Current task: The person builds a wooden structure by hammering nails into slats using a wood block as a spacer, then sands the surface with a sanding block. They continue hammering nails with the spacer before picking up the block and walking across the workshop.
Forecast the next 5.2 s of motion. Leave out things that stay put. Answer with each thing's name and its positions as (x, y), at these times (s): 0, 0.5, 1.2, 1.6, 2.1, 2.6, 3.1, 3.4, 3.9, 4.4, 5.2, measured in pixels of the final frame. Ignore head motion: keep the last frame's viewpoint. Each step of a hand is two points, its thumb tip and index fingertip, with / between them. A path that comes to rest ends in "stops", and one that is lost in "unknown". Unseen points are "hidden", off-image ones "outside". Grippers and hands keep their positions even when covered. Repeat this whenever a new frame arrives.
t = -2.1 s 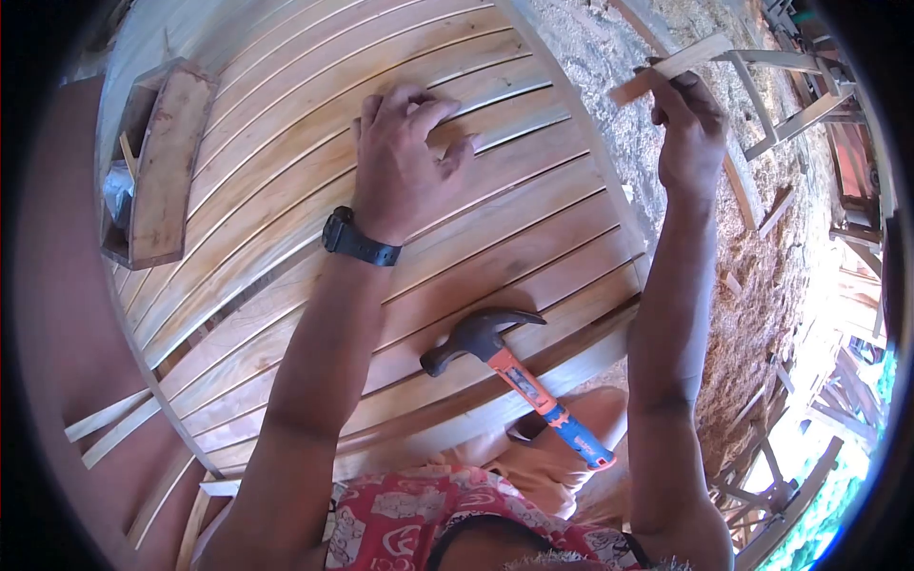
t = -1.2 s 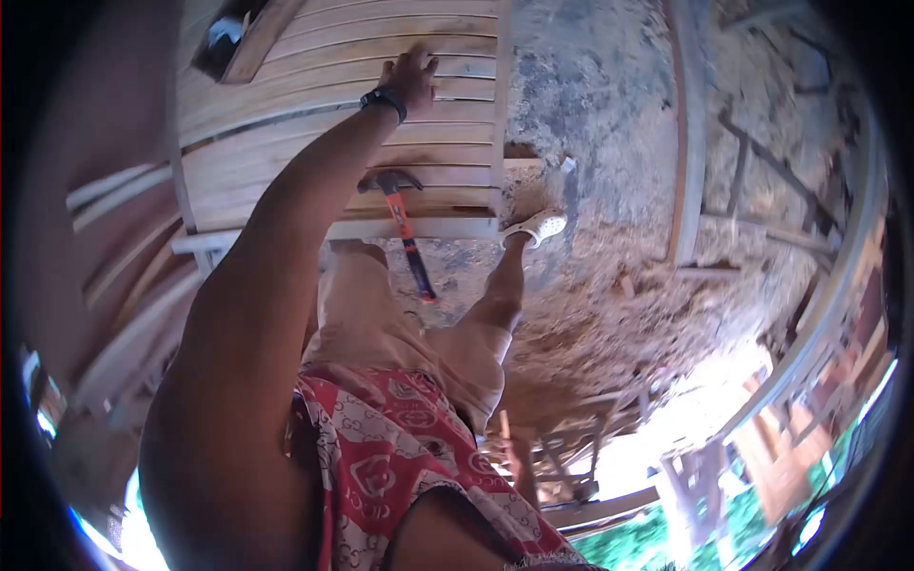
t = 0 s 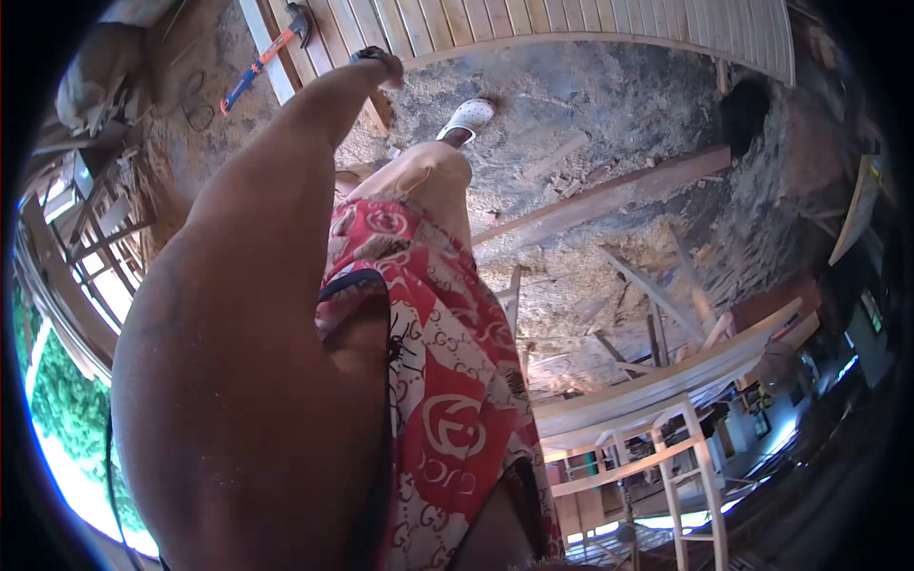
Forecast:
small wooden spacer block: (497, 312) (643, 262) (725, 203) (708, 159) (734, 143) (781, 118) (797, 91) (798, 86) (796, 82) stops
left hand: (401, 95)/(395, 73) (479, 111)/(469, 106) (527, 137)/(516, 136) (451, 134)/(450, 128) (467, 96)/(461, 106) (468, 128)/(459, 137) (710, 110)/(687, 109) (733, 112)/(710, 111) (733, 116)/(709, 118) (733, 113)/(712, 113) (724, 121)/(703, 121)
right hand: (488, 360)/(497, 349) (639, 281)/(646, 265) (729, 217)/(725, 205) (718, 172)/(713, 160) (739, 154)/(735, 141) (784, 131)/(783, 120) (801, 100)/(799, 94) (802, 93)/(798, 87) (802, 87)/(797, 82) stops

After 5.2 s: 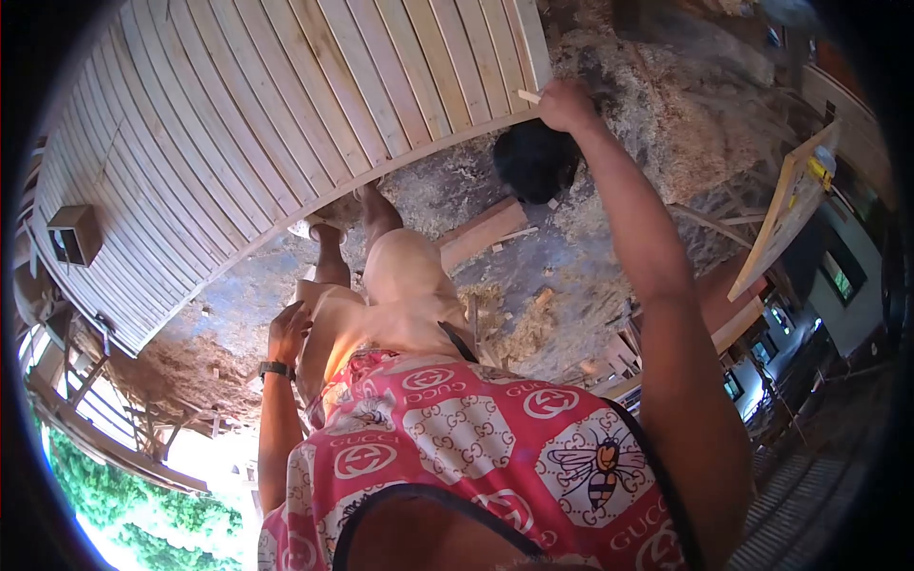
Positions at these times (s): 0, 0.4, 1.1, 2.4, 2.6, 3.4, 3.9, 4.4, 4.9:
small wooden spacer block: (531, 97) (515, 100) (494, 106) (472, 113) (465, 114) (448, 122) (411, 160) (506, 244) (473, 281)
left hand: (302, 308)/(303, 302) (299, 309)/(298, 304) (298, 306)/(297, 300) (295, 313)/(297, 308) (297, 318)/(300, 315) (304, 308)/(308, 306) (296, 291)/(301, 287) (261, 280)/(264, 273) (212, 293)/(216, 292)
right hand: (545, 101)/(547, 98) (524, 102)/(524, 101) (503, 108)/(505, 108) (476, 117)/(480, 114) (475, 121)/(480, 118) (455, 124)/(460, 126) (428, 163)/(436, 160) (499, 256)/(498, 252) (451, 337)/(450, 332)

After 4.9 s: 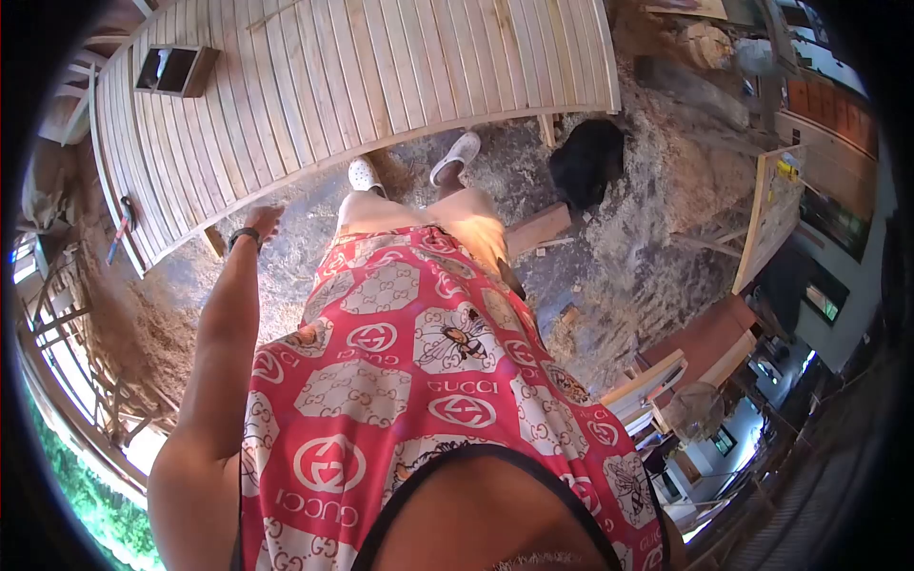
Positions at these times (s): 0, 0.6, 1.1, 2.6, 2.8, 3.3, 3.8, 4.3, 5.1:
small wooden spacer block: (557, 226) (524, 260) hidden (277, 280) (250, 264) (172, 229) (184, 335) (204, 401) (302, 416)
left hand: (284, 204)/(283, 210) (310, 252)/(311, 243) (302, 347)/(307, 351) (210, 375)/(217, 372) (184, 369)/(191, 368) (114, 318)/(122, 316) (88, 253)/(88, 262) (116, 229)/(118, 228) (183, 269)/(182, 265)
right hand: (509, 310)/(507, 305) (512, 263)/(516, 251) (483, 290)/(485, 300) (272, 268)/(279, 273) (244, 254)/(250, 258) (167, 226)/(177, 227) (211, 385)/(206, 393) (209, 395)/(210, 391) (315, 414)/(312, 411)

